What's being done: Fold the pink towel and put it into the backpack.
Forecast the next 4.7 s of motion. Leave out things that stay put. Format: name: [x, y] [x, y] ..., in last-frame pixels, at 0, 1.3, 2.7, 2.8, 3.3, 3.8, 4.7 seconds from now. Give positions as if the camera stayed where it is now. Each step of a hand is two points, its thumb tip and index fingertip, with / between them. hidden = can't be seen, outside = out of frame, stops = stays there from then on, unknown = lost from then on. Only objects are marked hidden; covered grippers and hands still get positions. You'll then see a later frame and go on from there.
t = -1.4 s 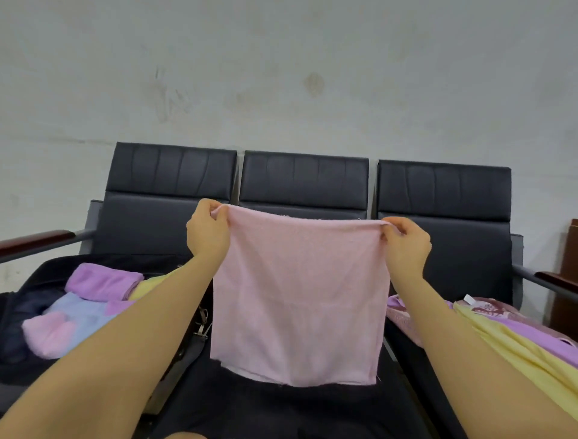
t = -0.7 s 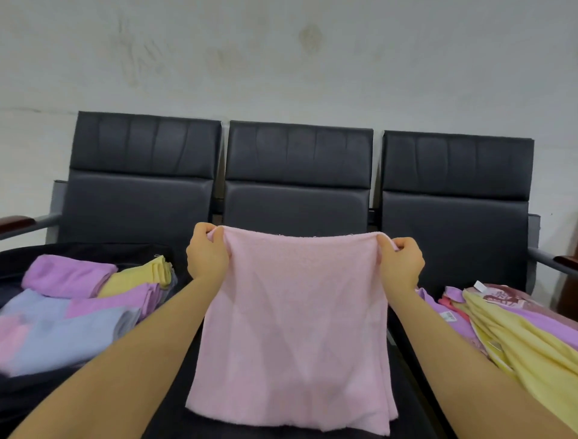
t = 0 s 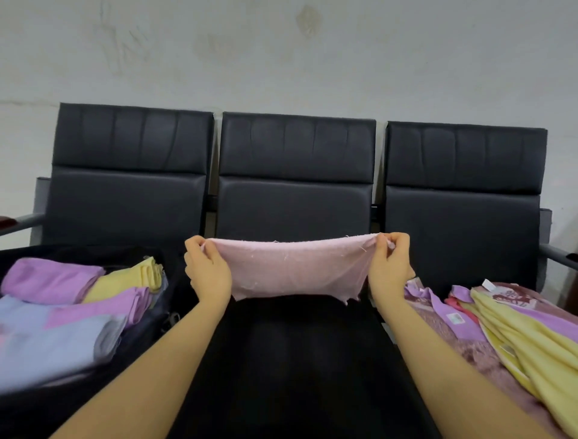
pink towel: [294, 268] [300, 358] [262, 384] [251, 385] [293, 391] [299, 389] [295, 374]
left hand: [205, 242]/[209, 242] [264, 315]/[259, 299] [221, 332]/[228, 305] [221, 329]/[227, 305] [280, 321]/[279, 302] [283, 379]/[286, 361] [282, 387]/[289, 367]
right hand: [384, 234]/[382, 239] [348, 323]/[353, 314] [262, 393]/[262, 365] [253, 393]/[255, 367] [327, 373]/[322, 364] [312, 366]/[310, 351] [308, 344]/[308, 356]

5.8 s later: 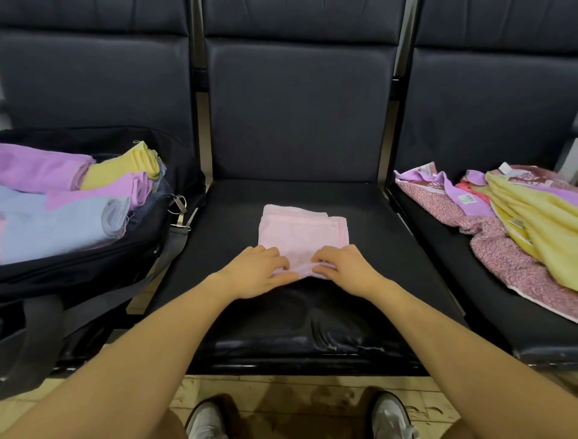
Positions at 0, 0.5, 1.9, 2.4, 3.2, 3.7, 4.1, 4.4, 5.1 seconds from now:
pink towel: [303, 241] [306, 247] [299, 248] [284, 238] [120, 177] [66, 194] [79, 205] [74, 207] [72, 206]
left hand: [295, 274]/[289, 270] [285, 254]/[284, 253] [278, 228]/[254, 228] [262, 236]/[242, 230] [20, 149]/outside outside outside [22, 199]/[13, 180] [9, 189]/[5, 169]
right hand: [315, 265]/[312, 262] [325, 255]/[325, 259] [316, 229]/[341, 232] [308, 222]/[316, 231] [87, 138]/[108, 138] [22, 157]/[40, 159] [43, 179]/[69, 181] [37, 189]/[49, 164] [35, 184]/[44, 178]

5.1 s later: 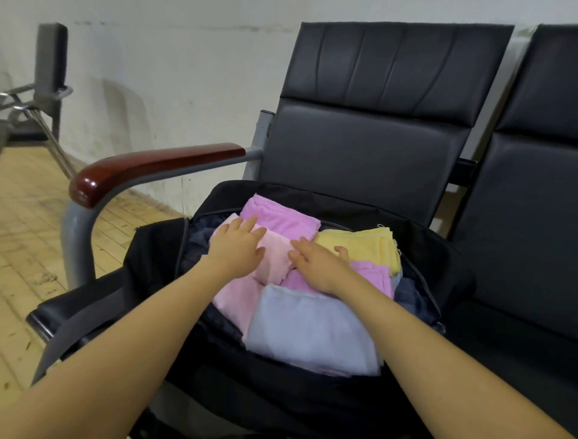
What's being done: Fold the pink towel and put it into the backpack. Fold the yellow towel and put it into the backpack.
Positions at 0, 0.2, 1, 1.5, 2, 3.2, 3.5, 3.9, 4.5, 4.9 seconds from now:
pink towel: [267, 252] [242, 235] stops
left hand: [264, 244]/[265, 222] [314, 246]/[314, 222] outside unknown
right hand: [289, 249]/[289, 239] [342, 268]/[336, 249] unknown

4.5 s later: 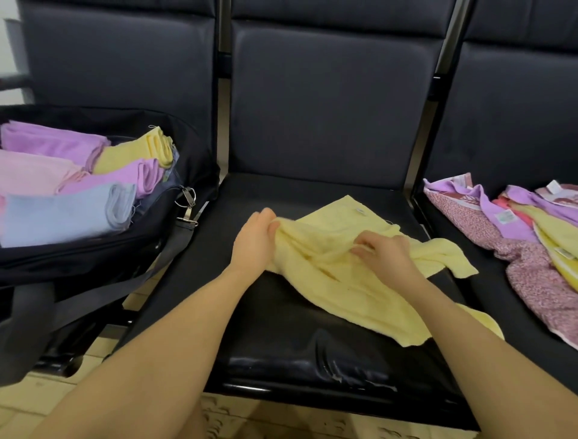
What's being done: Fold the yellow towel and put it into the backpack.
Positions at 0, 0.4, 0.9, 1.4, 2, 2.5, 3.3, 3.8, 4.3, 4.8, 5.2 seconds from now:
yellow towel: [357, 272] [354, 263] [349, 269] [364, 275] [342, 274] [346, 283] [339, 281] [346, 279] [353, 291] [372, 252] [389, 148]
left hand: [273, 219]/[272, 226] [340, 196]/[340, 188] [317, 185]/[318, 204] [363, 224]/[356, 222] [332, 194]/[319, 207] [306, 214]/[316, 171] [313, 197]/[287, 194] [325, 224]/[317, 229] [292, 196]/[288, 207] outside/[278, 13] outside
right hand: [351, 243]/[352, 247] [354, 181]/[349, 181] [352, 232]/[350, 231] [370, 188]/[363, 194] [330, 230]/[342, 223] [370, 202]/[364, 189] [340, 207]/[339, 213] [362, 206]/[356, 214] [402, 193]/[401, 180] outside outside

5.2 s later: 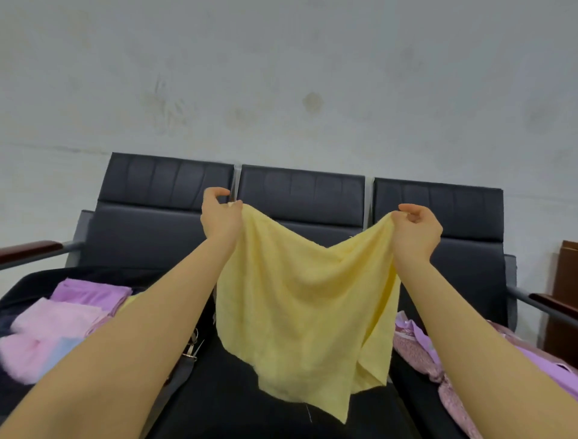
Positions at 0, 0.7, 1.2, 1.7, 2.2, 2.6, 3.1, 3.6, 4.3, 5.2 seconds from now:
yellow towel: [309, 310] [307, 329] [311, 330] [309, 336] [314, 332] [306, 358] [303, 291] [302, 336] [303, 393] [296, 392]
left hand: [235, 202]/[230, 192] [236, 240]/[234, 226] [229, 244]/[235, 250] [238, 248]/[237, 246] [232, 235]/[233, 235] [235, 266]/[235, 268] [245, 243]/[247, 244] [228, 302]/[232, 302] [243, 339]/[243, 345] [238, 374]/[242, 357]
right hand: [401, 215]/[402, 205] [401, 248]/[399, 241] [400, 260]/[392, 255] [405, 269]/[399, 259] [416, 249]/[412, 257] [394, 276]/[389, 281] [379, 255]/[375, 259] [383, 304]/[378, 309] [362, 349]/[364, 355] [311, 390]/[311, 369]

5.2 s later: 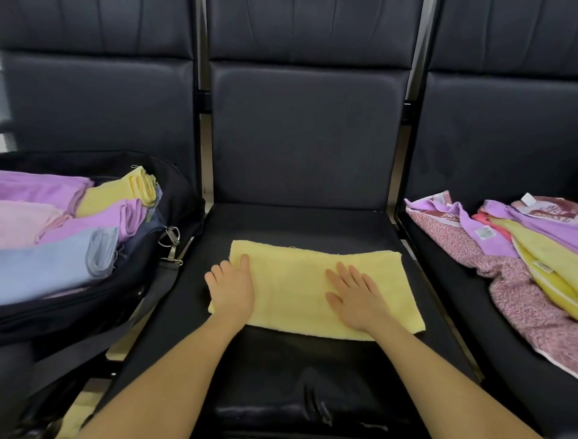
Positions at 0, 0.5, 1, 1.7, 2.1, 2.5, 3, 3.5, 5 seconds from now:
yellow towel: [309, 291] [282, 299] [328, 304] [307, 291] [306, 291] [308, 292] [305, 299] [307, 295] [315, 281]
left hand: [237, 276]/[241, 256] [259, 248]/[259, 223] [350, 250]/[336, 229] [290, 283]/[288, 258] [299, 307]/[293, 300] [277, 315]/[273, 316] [272, 325]/[276, 317] [287, 334]/[280, 317] [282, 253]/[269, 252]
right hand: [327, 290]/[327, 265] [277, 294]/[280, 273] [367, 267]/[360, 258] [319, 299]/[323, 270] [311, 302]/[310, 286] [324, 330]/[326, 320] [332, 337]/[339, 337] [332, 316]/[335, 324] [334, 270]/[366, 268]

